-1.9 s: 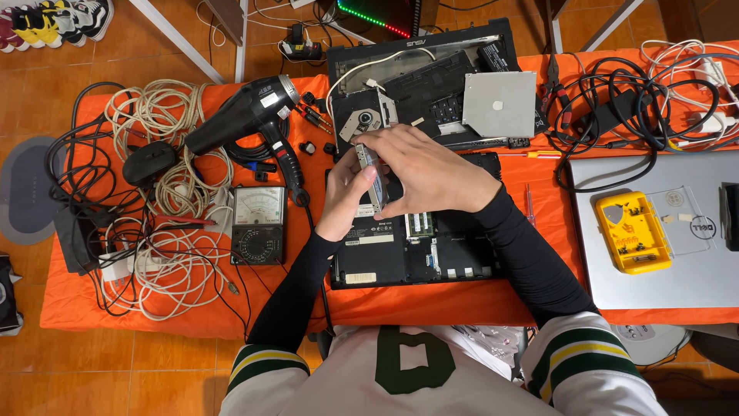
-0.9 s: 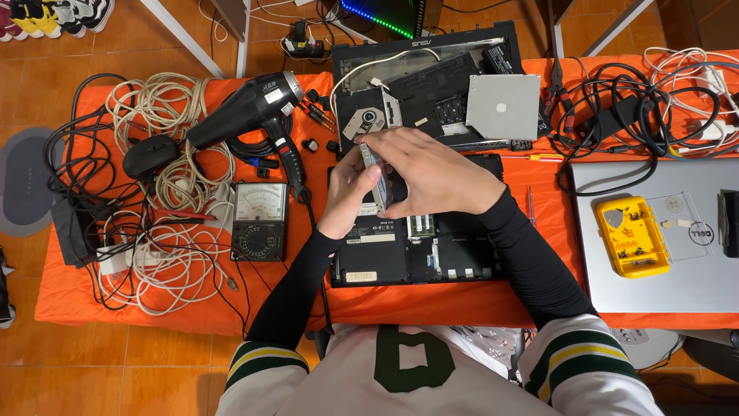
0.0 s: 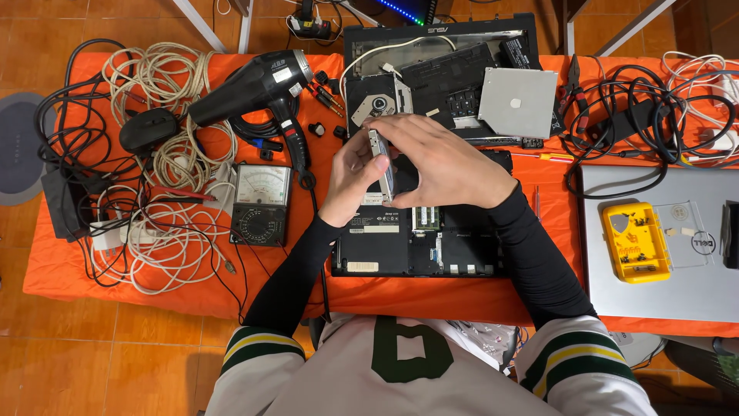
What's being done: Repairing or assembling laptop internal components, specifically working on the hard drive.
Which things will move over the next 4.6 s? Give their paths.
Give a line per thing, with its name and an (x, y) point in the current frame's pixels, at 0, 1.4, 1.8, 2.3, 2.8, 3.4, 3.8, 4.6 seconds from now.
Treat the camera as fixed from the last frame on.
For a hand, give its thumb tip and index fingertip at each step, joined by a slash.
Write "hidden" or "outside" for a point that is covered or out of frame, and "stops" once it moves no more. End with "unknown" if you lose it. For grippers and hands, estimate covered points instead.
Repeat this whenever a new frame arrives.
right hand: (394, 204)/(370, 123) (387, 213)/(377, 112) (391, 206)/(377, 121) (390, 205)/(374, 120) (389, 208)/(373, 121) (388, 208)/(375, 122) (389, 207)/(376, 121) (396, 212)/(388, 107)

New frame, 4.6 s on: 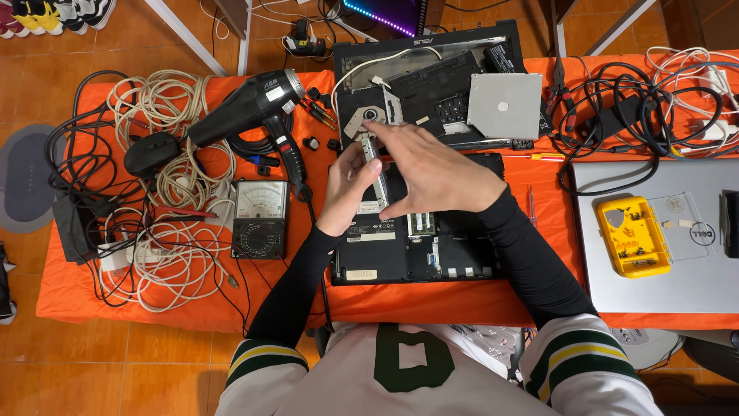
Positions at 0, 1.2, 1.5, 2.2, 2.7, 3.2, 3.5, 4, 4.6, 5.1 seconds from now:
long screwdriver with yellow and red handle: (533, 156) (533, 156) (533, 156) (533, 156) (533, 156) (532, 160) (556, 152) (648, 212) outside (736, 297)
left hand: (377, 165)/(380, 150) (365, 163)/(375, 148) (368, 157)/(377, 143) (372, 150)/(379, 136) (374, 155)/(382, 141) (380, 157)/(388, 143) (381, 157)/(389, 143) (373, 159)/(385, 147) (372, 165)/(378, 152) (378, 162)/(381, 149)
right hand: (384, 220)/(369, 122) (554, 259)/(578, 248) (530, 250)/(549, 240) (546, 171)/(555, 165) (545, 168)/(552, 161) (550, 164)/(560, 158) (581, 159)/(591, 154) (691, 206)/(702, 205) outside outside

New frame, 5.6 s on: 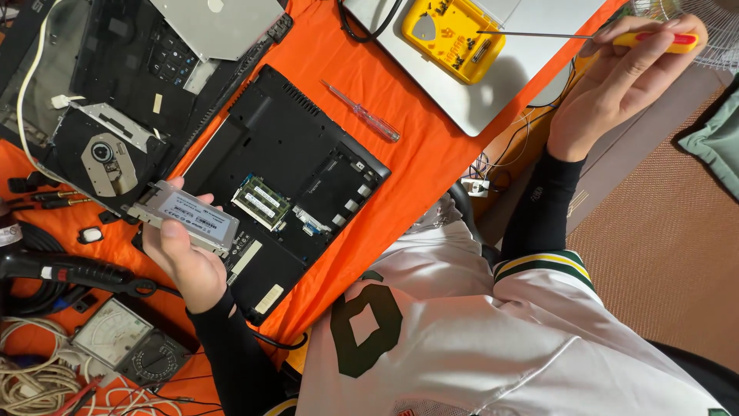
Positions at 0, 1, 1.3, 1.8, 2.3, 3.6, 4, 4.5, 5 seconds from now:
long screwdriver with yellow and red handle: (589, 37) (568, 43) (566, 44) (569, 42) (572, 41) (574, 43) (575, 43) (561, 47) (559, 49)
right hand: (664, 43)/(652, 27) (640, 43)/(633, 29) (639, 45)/(629, 32) (639, 44)/(631, 32) (644, 42)/(635, 30) (644, 42)/(634, 32) (646, 37)/(635, 29) (626, 34)/(617, 28) (623, 35)/(614, 29)

